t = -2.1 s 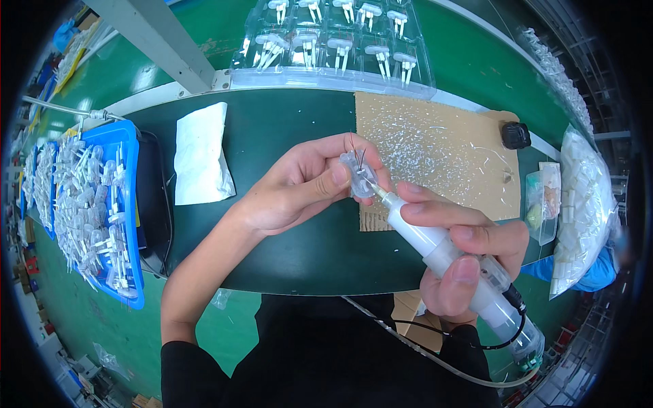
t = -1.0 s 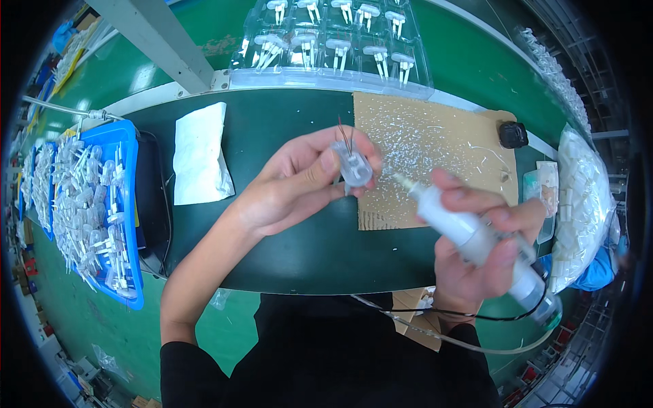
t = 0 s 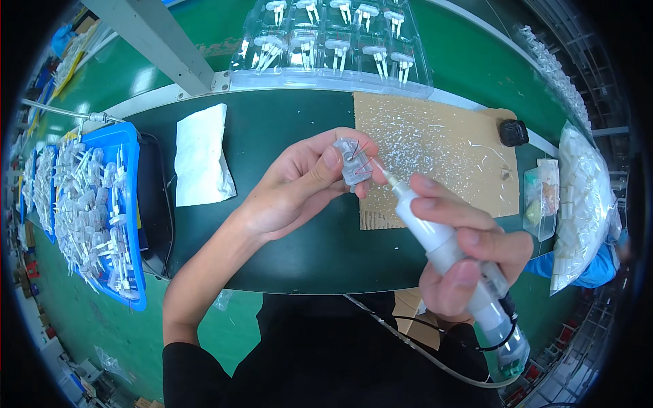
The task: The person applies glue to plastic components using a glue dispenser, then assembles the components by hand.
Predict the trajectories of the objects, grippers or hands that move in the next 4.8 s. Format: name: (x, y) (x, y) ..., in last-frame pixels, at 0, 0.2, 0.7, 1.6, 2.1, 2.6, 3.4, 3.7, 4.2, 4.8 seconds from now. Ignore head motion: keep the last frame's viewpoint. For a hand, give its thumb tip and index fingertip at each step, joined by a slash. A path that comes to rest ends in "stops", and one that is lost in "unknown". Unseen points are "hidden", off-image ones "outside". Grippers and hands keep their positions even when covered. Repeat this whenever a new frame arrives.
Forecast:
white glue dispenser syringe: (457, 263) (451, 274) (446, 275) (444, 278) (447, 278) (451, 274) (450, 277) (447, 275) (465, 281) (470, 287)
clear plastic component with wires: (352, 162) (357, 167) (356, 168) (355, 169) (353, 171) (354, 172) (352, 172) (352, 171) (357, 184) (359, 205)
left hand: (336, 150)/(374, 152) (340, 157)/(378, 157) (338, 163)/(375, 158) (339, 163)/(375, 163) (339, 165)/(375, 164) (337, 165)/(373, 164) (335, 170)/(374, 166) (338, 172)/(376, 164) (340, 180)/(384, 172) (352, 212)/(392, 197)
right hand: (469, 267)/(472, 233) (456, 271)/(464, 238) (451, 273)/(458, 239) (446, 273)/(458, 239) (449, 272)/(458, 240) (455, 270)/(464, 239) (461, 281)/(468, 244) (460, 284)/(465, 245) (490, 297)/(487, 257) (511, 298)/(500, 258)

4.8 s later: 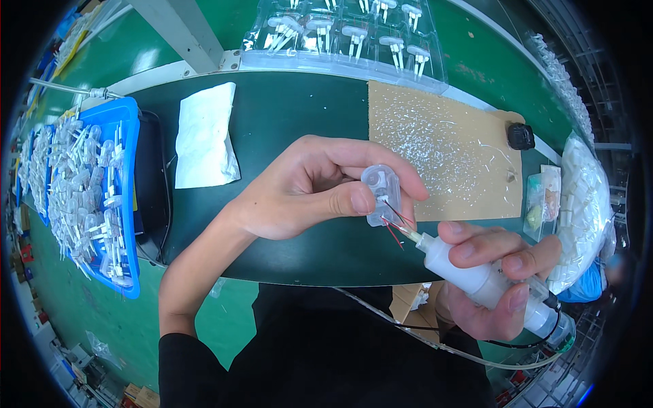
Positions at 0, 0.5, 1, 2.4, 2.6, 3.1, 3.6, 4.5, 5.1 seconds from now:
white glue dispenser syringe: (488, 285) (487, 284) (488, 287) (485, 286) (486, 286) (485, 285) (530, 270) (483, 186) (485, 187)
clear plastic component with wires: (382, 195) (382, 196) (382, 197) (383, 193) (384, 192) (384, 192) (374, 162) outside outside
right hand: (526, 297)/(519, 257) (524, 297)/(516, 260) (525, 300)/(518, 260) (526, 302)/(518, 260) (524, 301)/(518, 258) (523, 302)/(517, 259) (568, 312)/(566, 263) (447, 158)/(448, 158) (449, 156)/(449, 158)

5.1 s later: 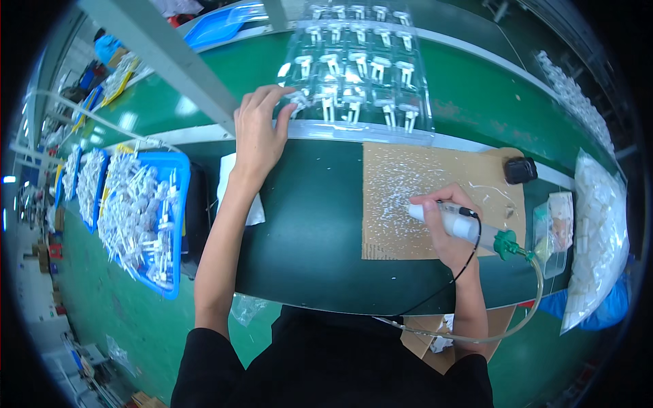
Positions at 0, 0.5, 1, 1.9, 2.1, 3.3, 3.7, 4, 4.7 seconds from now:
white glue dispenser syringe: (462, 225) (467, 224) (464, 221) (461, 225) (463, 225) (454, 234) (454, 231) (456, 233) (454, 239)
bunch of white-pronged plastic components: hidden hidden hidden (121, 212) (108, 211) (142, 203) (123, 204) (102, 202) (304, 176)
left hand: (290, 106)/(289, 93) (139, 224)/(118, 196) (139, 238)/(125, 195) (126, 222)/(125, 199) (117, 216)/(116, 207) (148, 219)/(145, 190) (128, 214)/(123, 202) (113, 208)/(106, 196) (314, 189)/(312, 137)

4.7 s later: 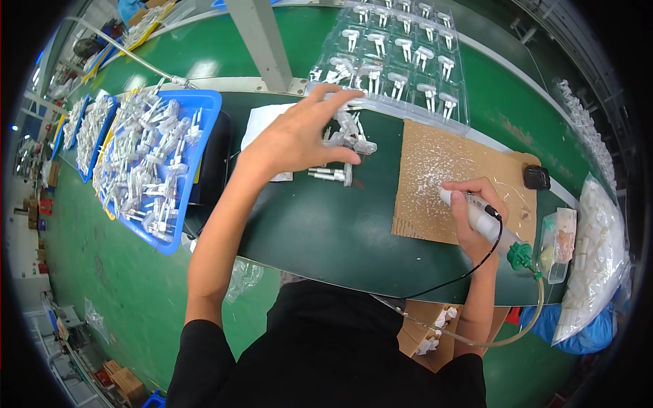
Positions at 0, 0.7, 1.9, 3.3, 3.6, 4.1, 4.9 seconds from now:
white glue dispenser syringe: (485, 222) (482, 219) (454, 231) (471, 226) (466, 228) (469, 224) (518, 176)
bunch of white-pronged plastic components: (345, 138) (332, 134) stops
clear plastic component with wires: hidden hidden (405, 157) (420, 185) (422, 189) (418, 176) (392, 147)
left hand: (353, 153)/(361, 99) (334, 127)/(352, 113) (399, 166)/(401, 142) (416, 187)/(441, 171) (418, 190)/(433, 181) (420, 192)/(422, 169) (386, 136)/(401, 143)
right hand: (456, 191)/(458, 188) (456, 192)/(456, 187) (427, 168)/(436, 161) (435, 185)/(438, 174) (432, 190)/(437, 187) (448, 177)/(451, 177) (501, 150)/(496, 161)

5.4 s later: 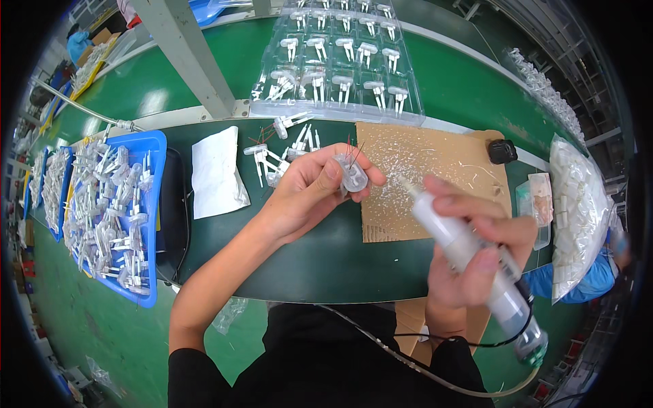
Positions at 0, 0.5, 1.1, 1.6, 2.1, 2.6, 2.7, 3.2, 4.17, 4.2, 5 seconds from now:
white glue dispenser syringe: (473, 263) (447, 263) (446, 264) (448, 268) (451, 267) (448, 265) (461, 256) (486, 190) (431, 279) stops
clear plastic component with wires: (351, 173) (354, 182) (352, 184) (353, 187) (353, 188) (351, 189) (350, 184) (331, 153) (353, 175) stops
left hand: (335, 163)/(365, 164) (338, 170)/(374, 174) (337, 175)/(374, 176) (336, 183)/(368, 180) (336, 183)/(369, 181) (337, 182)/(366, 182) (333, 169)/(368, 173) (320, 135)/(362, 143) (338, 168)/(374, 161) (338, 169)/(374, 161) (342, 175)/(372, 166)
right hand: (494, 248)/(487, 219) (452, 251)/(452, 226) (451, 252)/(450, 227) (455, 257)/(452, 230) (458, 260)/(453, 229) (465, 264)/(458, 230) (488, 257)/(478, 222) (460, 161)/(459, 168) (432, 277)/(441, 243) (430, 277)/(439, 244) (422, 280)/(436, 246)

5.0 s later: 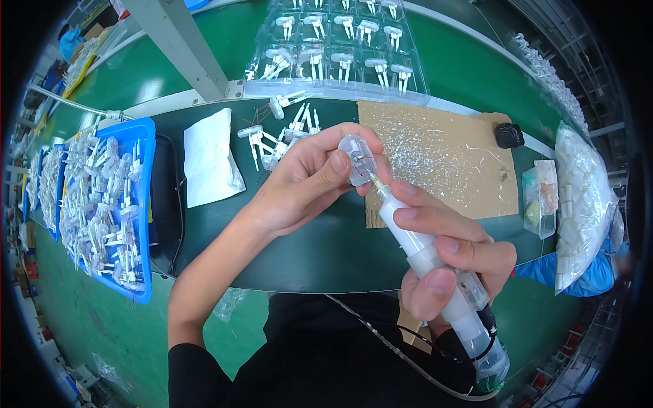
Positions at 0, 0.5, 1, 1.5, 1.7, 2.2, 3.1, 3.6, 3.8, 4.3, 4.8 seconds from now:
white glue dispenser syringe: (441, 277) (440, 278) (444, 279) (445, 276) (446, 275) (453, 276) (469, 278) stops
clear plastic component with wires: (357, 160) (356, 162) (356, 163) (356, 162) (356, 161) (359, 165) (365, 198) stops
left hand: (345, 156)/(377, 146) (344, 159)/(374, 151) (344, 161)/(373, 153) (344, 162)/(374, 148) (345, 163)/(374, 147) (345, 172)/(374, 152) (355, 204)/(388, 189) (354, 204)/(388, 188) (355, 206)/(387, 190) (359, 201)/(389, 190) (360, 196)/(390, 187)
right hand: (437, 278)/(451, 239) (438, 276)/(450, 238) (442, 274)/(452, 241) (448, 268)/(455, 239) (446, 268)/(455, 236) (468, 287)/(469, 244) (506, 283)/(492, 248) stops

